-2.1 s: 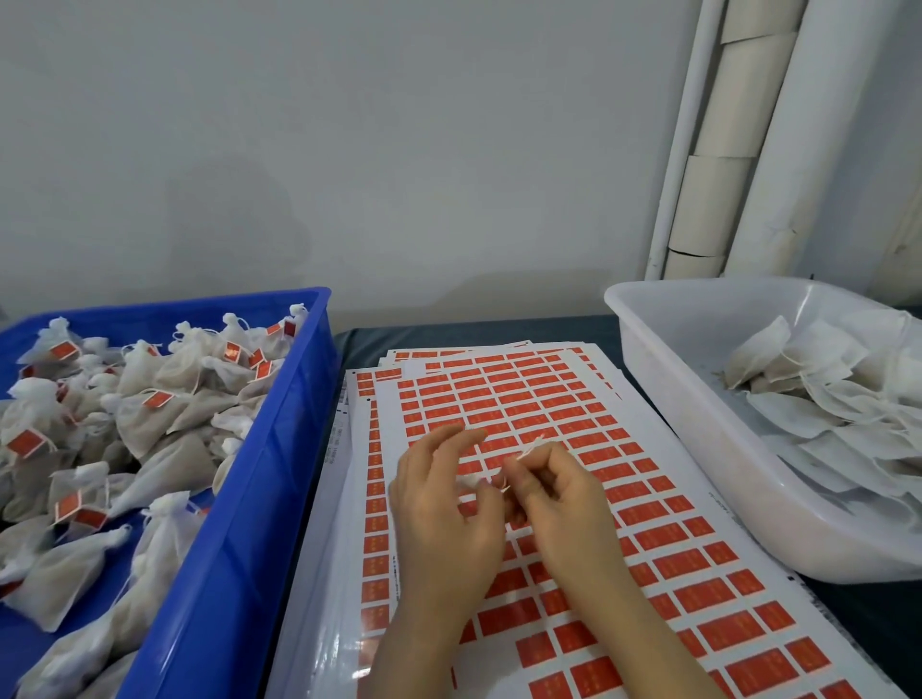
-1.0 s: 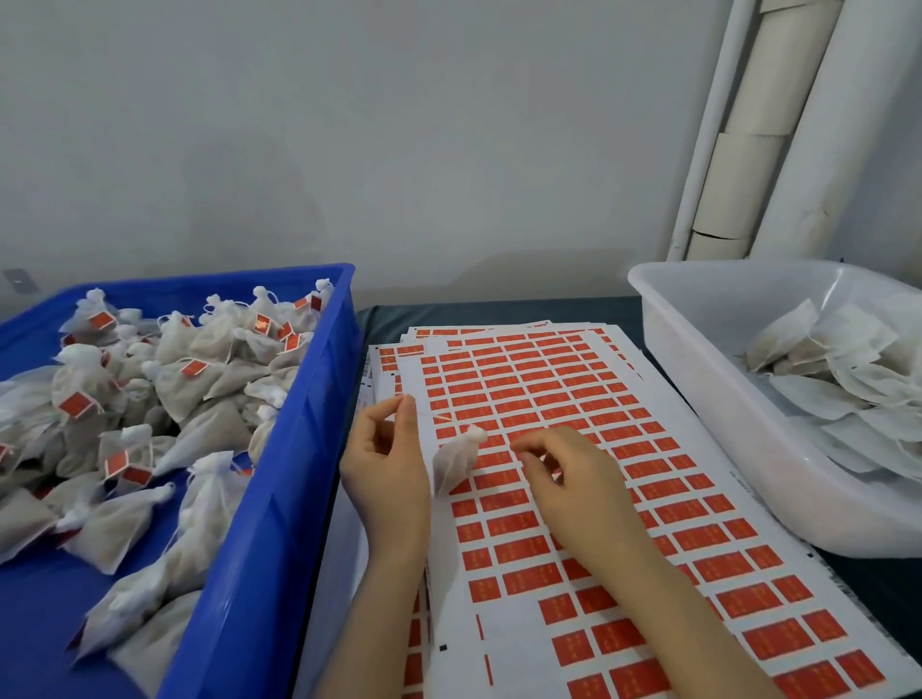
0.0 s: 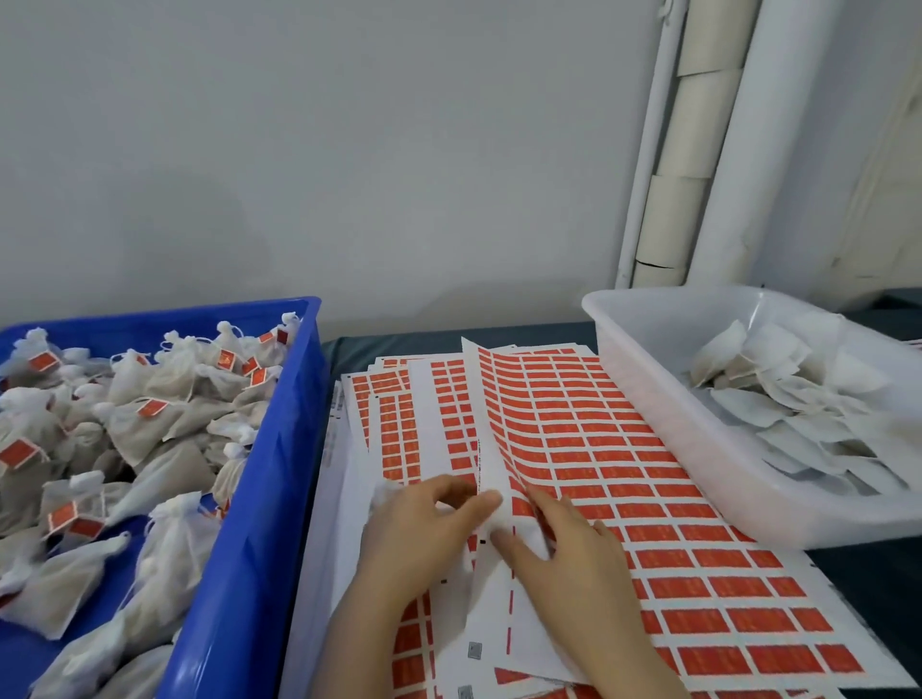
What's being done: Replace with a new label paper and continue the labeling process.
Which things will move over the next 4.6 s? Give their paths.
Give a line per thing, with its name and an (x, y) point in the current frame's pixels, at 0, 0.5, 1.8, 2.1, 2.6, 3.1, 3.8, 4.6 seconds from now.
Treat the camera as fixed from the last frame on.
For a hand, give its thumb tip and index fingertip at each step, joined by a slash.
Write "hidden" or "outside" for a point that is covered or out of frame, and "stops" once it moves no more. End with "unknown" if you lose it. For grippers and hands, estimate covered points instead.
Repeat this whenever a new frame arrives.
white drawstring tea bag: (383, 496) (393, 507) (388, 507) (404, 512) (433, 520) hidden hidden hidden
sheet of red labels: (627, 497) (628, 490) (604, 488) (591, 483) (575, 480) stops
small red sticker label: (524, 509) (530, 504) (526, 505) (585, 498) (523, 501) (521, 411) (515, 429) (522, 429)
left hand: (494, 487)/(480, 494) (505, 498)/(503, 490) (502, 498)/(503, 502) (462, 483)/(471, 489) (405, 448)/(407, 417) (457, 447)/(453, 426) (487, 474)/(478, 450) (505, 483)/(518, 473)
right hand: (492, 510)/(528, 463) (508, 519)/(513, 484) (535, 494)/(531, 509) (597, 487)/(586, 501) (520, 512)/(536, 502) (497, 445)/(491, 425) (496, 453)/(486, 471) (513, 457)/(498, 462)

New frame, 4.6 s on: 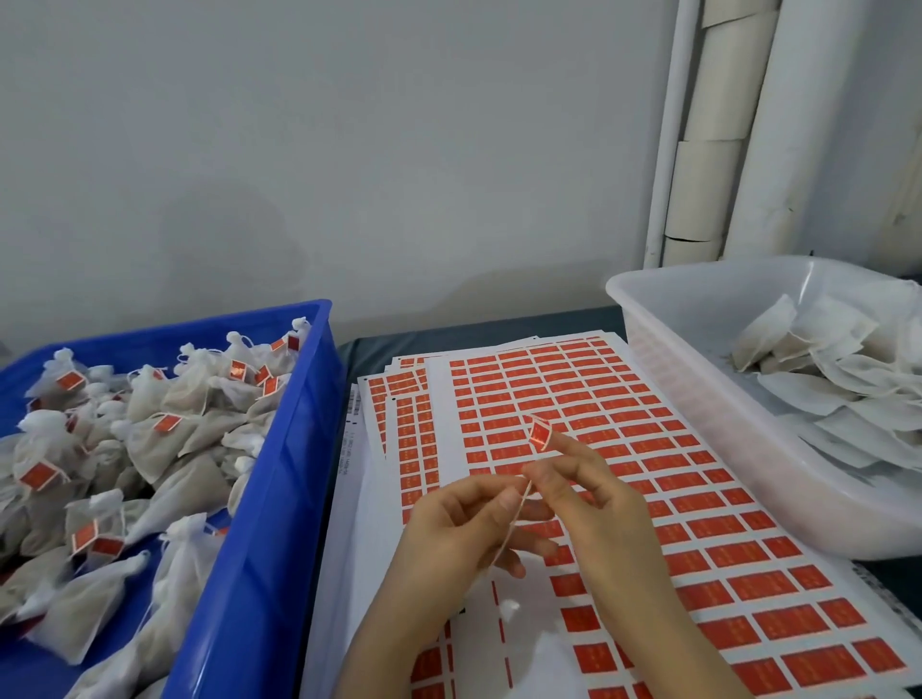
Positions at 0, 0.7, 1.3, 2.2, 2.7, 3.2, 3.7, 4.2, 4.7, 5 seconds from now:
small red sticker label: (540, 434) (573, 458) (507, 488) (506, 498) (518, 492) (509, 494) (513, 482) stops
left hand: (524, 494)/(540, 481) (500, 470)/(508, 478) (491, 473)/(511, 460) (498, 483)/(521, 471) (516, 490)/(514, 438) (506, 476)/(473, 450) (510, 494)/(513, 465) (503, 480)/(512, 467) stops
right hand: (531, 466)/(516, 471) (575, 452)/(566, 445) (511, 489)/(515, 427) (502, 501)/(507, 451) (528, 470)/(519, 452) (516, 474)/(519, 480) (522, 473)/(517, 473) (517, 478)/(533, 446) (519, 476)/(546, 449) (520, 477)/(547, 449)

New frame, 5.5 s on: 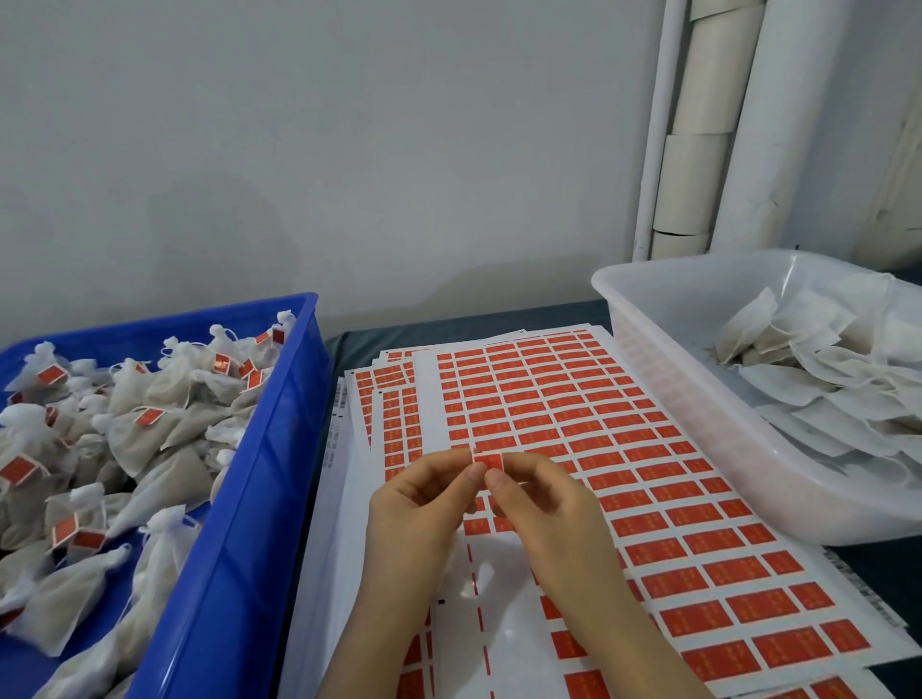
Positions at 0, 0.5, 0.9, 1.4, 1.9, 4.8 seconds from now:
white drawstring tea bag: hidden hidden hidden hidden (443, 555) (51, 637)
small red sticker label: (488, 464) (490, 471) (474, 494) (470, 489) (426, 464) hidden
left hand: (475, 463)/(478, 451) (477, 466)/(479, 462) (463, 487)/(467, 488) (452, 492)/(461, 489) (418, 457)/(422, 455) (383, 429)/(338, 384)
right hand: (490, 470)/(486, 463) (486, 472)/(489, 472) (477, 492)/(474, 500) (461, 490)/(463, 484) (432, 547)/(422, 521) (511, 465)/(498, 460)

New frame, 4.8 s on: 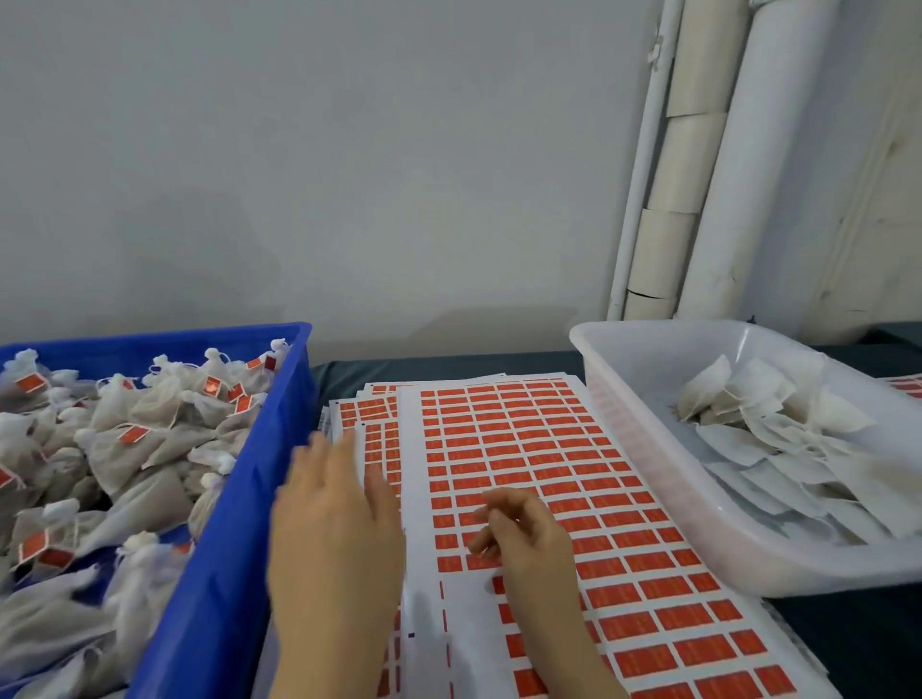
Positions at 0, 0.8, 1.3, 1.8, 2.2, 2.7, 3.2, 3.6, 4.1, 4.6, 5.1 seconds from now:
white drawstring tea bag: hidden hidden hidden (714, 439) (715, 371) (501, 514) (488, 510) (475, 546) (470, 544) (472, 541) (471, 553)
left hand: (374, 464)/(333, 419) (455, 535)/(431, 494) (454, 536)/(430, 496) (456, 537)/(433, 495) (480, 536)/(445, 503) (519, 511)/(506, 498) (494, 497)/(475, 490) (485, 491)/(479, 492) (479, 488)/(479, 495) (489, 501)/(485, 504) (474, 495)/(482, 506)
right hand: (488, 506)/(476, 500) (708, 384)/(689, 387) (684, 477)/(690, 497) (732, 414)/(720, 436) (750, 335)/(731, 365) (521, 456)/(519, 464) (527, 474)/(526, 469) (501, 491)/(497, 487) (497, 499)/(503, 504) (543, 468)/(550, 477) (501, 492)/(496, 454)

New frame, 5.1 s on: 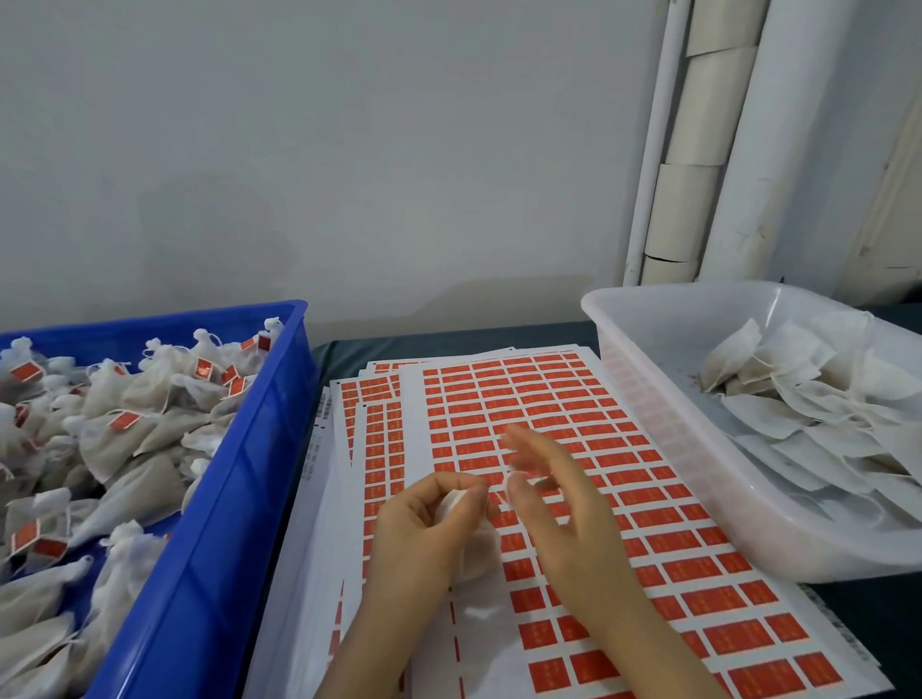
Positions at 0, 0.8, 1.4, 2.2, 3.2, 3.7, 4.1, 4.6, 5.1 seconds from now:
white drawstring tea bag: (473, 539) (470, 536) (471, 549) (475, 504) (457, 507) (471, 530) (462, 523) (460, 527) (501, 575)
left hand: (475, 477)/(485, 489) (492, 488)/(484, 490) (481, 484)/(486, 488) (473, 496)/(491, 512) (477, 494)/(475, 493) (450, 487)/(445, 507) (458, 481)/(466, 476) (442, 472)/(465, 480) (508, 520)/(525, 544)
right hand: (501, 475)/(496, 433) (582, 459)/(559, 428) (474, 497)/(463, 476) (508, 479)/(499, 485) (477, 518)/(481, 531) (475, 524)/(491, 538) (472, 522)/(474, 530) (476, 496)/(477, 505) (499, 482)/(494, 484)

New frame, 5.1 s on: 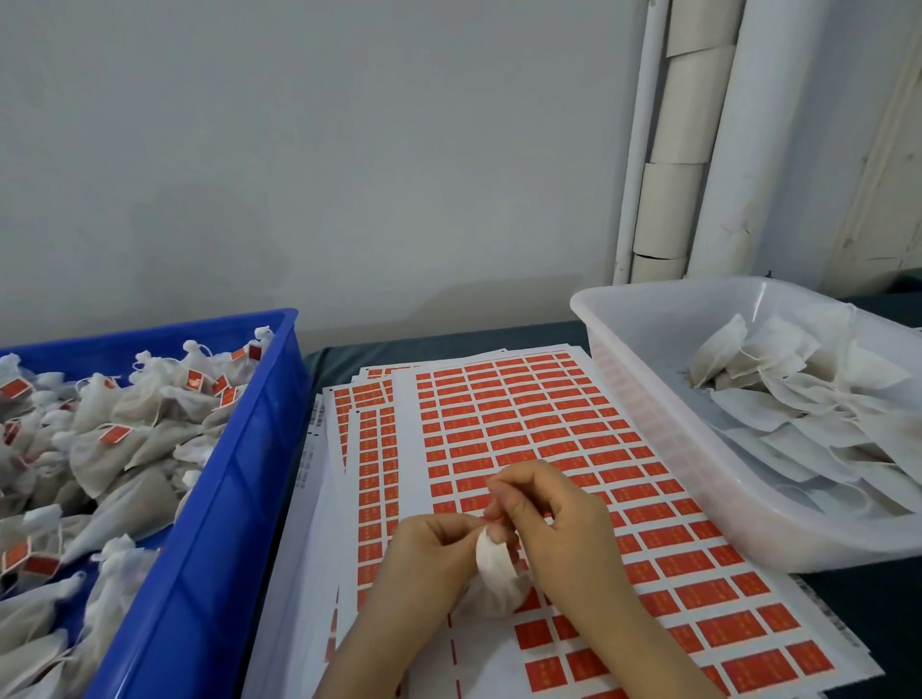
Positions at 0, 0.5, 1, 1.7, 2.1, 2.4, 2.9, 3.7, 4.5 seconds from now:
white drawstring tea bag: (494, 575) (474, 533) (457, 503) (462, 491) (471, 493) (450, 497) (466, 541) (472, 557) (472, 560)
left hand: (501, 520)/(517, 543) (445, 484)/(460, 507) (430, 473)/(444, 496) (428, 475)/(439, 496) (441, 475)/(456, 489) (421, 462)/(440, 469) (441, 475)/(474, 509) (473, 506)/(489, 501) (472, 496)/(481, 501)
right hand: (491, 483)/(485, 485) (429, 546)/(463, 515) (431, 535)/(440, 506) (439, 539)/(452, 503) (449, 512)/(452, 512) (456, 503)/(454, 512) (466, 488)/(466, 492) (484, 499)/(463, 505) (468, 512)/(491, 493)

